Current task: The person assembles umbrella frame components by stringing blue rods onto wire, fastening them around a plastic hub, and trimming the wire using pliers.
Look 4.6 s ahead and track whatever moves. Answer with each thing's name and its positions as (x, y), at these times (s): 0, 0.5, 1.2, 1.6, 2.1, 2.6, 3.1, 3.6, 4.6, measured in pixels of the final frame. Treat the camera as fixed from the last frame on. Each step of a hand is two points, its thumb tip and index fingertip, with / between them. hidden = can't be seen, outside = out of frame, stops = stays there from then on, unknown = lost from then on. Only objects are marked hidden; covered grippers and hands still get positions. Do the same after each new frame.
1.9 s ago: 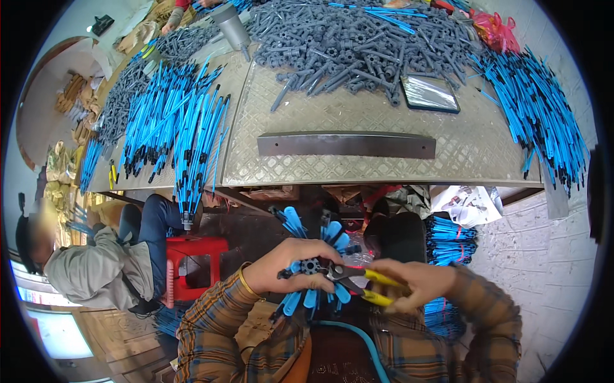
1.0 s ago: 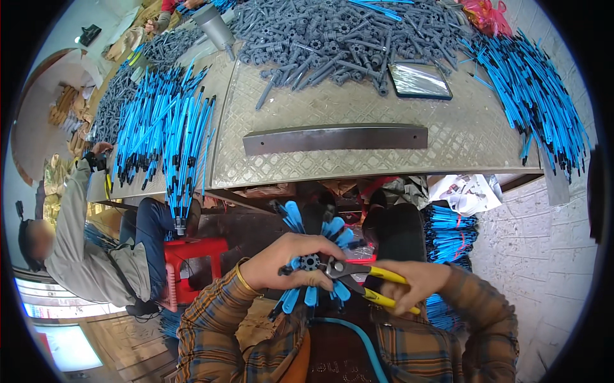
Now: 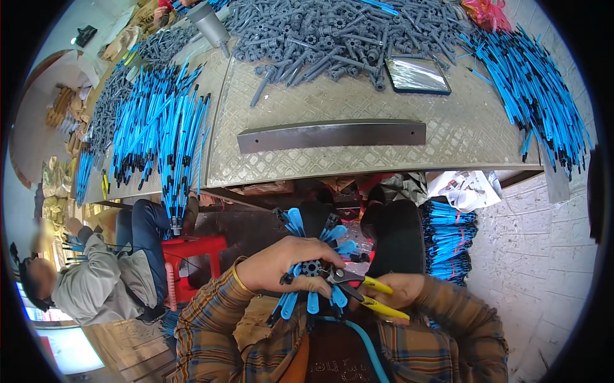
yellow-handled pliers: (365, 289) (363, 282) (365, 279) (357, 297) (375, 287) (385, 279) (483, 130) (475, 122) (482, 128)
blue umbrella frame with gray hub: (312, 268) (310, 261) (311, 267) (308, 276) (318, 277) (320, 275) (210, 200) (207, 143) (199, 141)
left hand: (326, 303)/(342, 263) (326, 296)/(342, 253) (327, 297)/(346, 257) (321, 305)/(345, 272) (333, 302)/(351, 264) (335, 295)/(350, 255) (239, 167)/(226, 122) (215, 75)/(195, 62) (192, 143)/(184, 129)
right hand: (389, 310)/(358, 300) (378, 290)/(369, 291) (385, 283)/(381, 294) (372, 303)/(367, 312) (385, 298)/(385, 290) (399, 286)/(408, 266) (493, 150)/(499, 143) (489, 144)/(491, 141) (487, 143)/(490, 140)

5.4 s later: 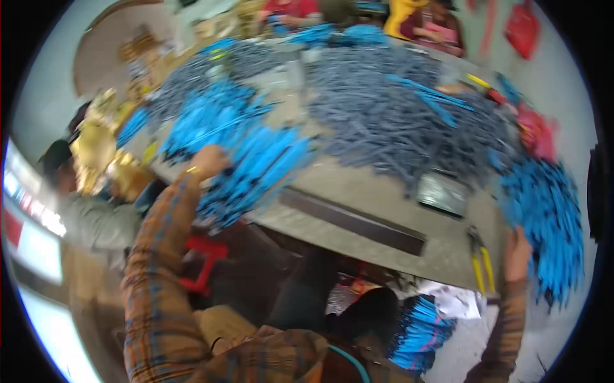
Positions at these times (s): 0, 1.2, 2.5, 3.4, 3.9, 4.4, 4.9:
bunch of blue rods with black tips: (528, 220) (380, 274) (359, 221) (391, 252) (371, 249) (320, 292) (332, 293)
left hand: (225, 163)/(218, 164) (342, 228)/(339, 227) (377, 208)/(389, 189) (350, 209)/(377, 196) (342, 225)/(359, 237) (327, 281)/(350, 279) (332, 272)/(357, 269)
right hand: (511, 234)/(515, 226) (405, 308)/(426, 281) (467, 272)/(469, 257) (409, 310)/(414, 296) (435, 299)/(437, 285) (512, 239)/(516, 239) (514, 233)/(513, 244)

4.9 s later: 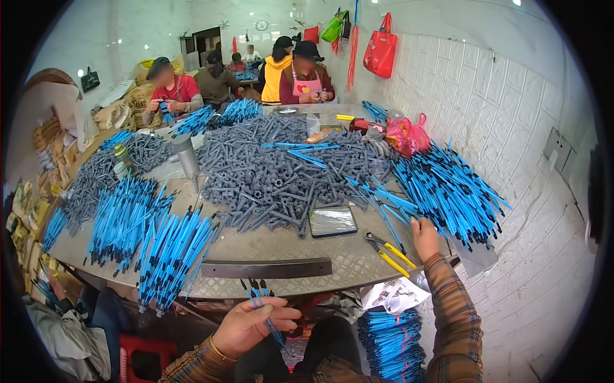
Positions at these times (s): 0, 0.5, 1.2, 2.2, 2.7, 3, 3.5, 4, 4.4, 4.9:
bunch of blue rods with black tips: (266, 314) (263, 315) (257, 315) (246, 297) (282, 294) (250, 288) (267, 297) (273, 307) (275, 301) (302, 316)
left hand: (265, 309)/(283, 301) (263, 306)/(280, 297) (256, 306)/(272, 301) (246, 285)/(254, 273) (271, 276)/(269, 267) (234, 269)/(234, 264) (240, 274)/(247, 281) (252, 287)/(261, 291) (268, 293)/(276, 301) (308, 329)/(313, 334)
right hand: (412, 221)/(418, 229) (418, 223)/(422, 231) (413, 216)/(418, 216) (397, 216)/(395, 215) (354, 294)/(353, 291) (308, 325)/(314, 287) (313, 334)/(311, 320) (326, 322)/(331, 314) (302, 354)/(302, 346) (323, 325)/(328, 317)

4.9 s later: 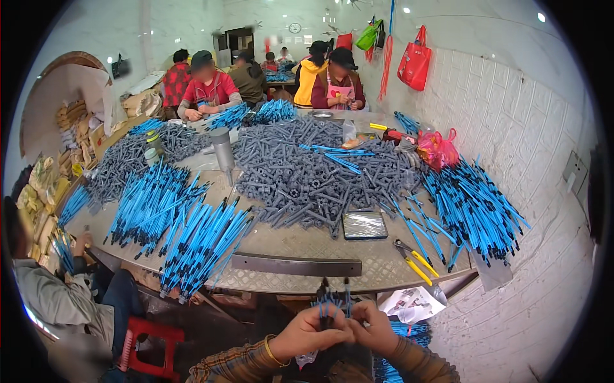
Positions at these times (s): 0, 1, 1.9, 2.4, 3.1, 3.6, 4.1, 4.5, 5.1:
bunch of blue rods with black tips: (331, 311) (313, 275) (307, 279) (322, 298) (307, 271) (326, 295) (328, 294) (325, 268) (337, 273)
left hand: (338, 323)/(342, 328) (318, 260)/(320, 252) (304, 264)/(304, 258) (310, 293)/(315, 288) (316, 264)/(322, 251) (299, 285)/(307, 281) (328, 299)/(340, 285) (330, 254)/(329, 244) (332, 263)/(327, 252)
right hand: (348, 322)/(353, 315) (398, 289)/(409, 288) (379, 316)/(377, 305) (416, 253)/(419, 250) (413, 296)/(407, 306) (461, 244)/(463, 240) (467, 230)/(471, 225) (407, 285)/(408, 274) (387, 310)/(389, 298)

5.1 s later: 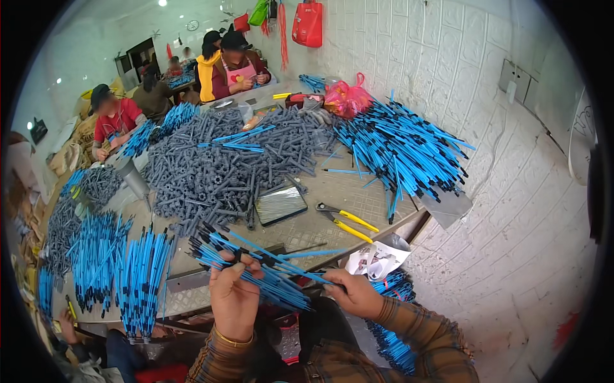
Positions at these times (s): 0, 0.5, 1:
bunch of blue rods with black tips: (254, 271) (248, 289) (252, 313)
left hand: (238, 265)/(230, 255) (246, 290)/(241, 273) (253, 318)/(263, 312)
right hand: (331, 289)/(328, 277) (393, 224)/(395, 216) (409, 175)/(410, 172)

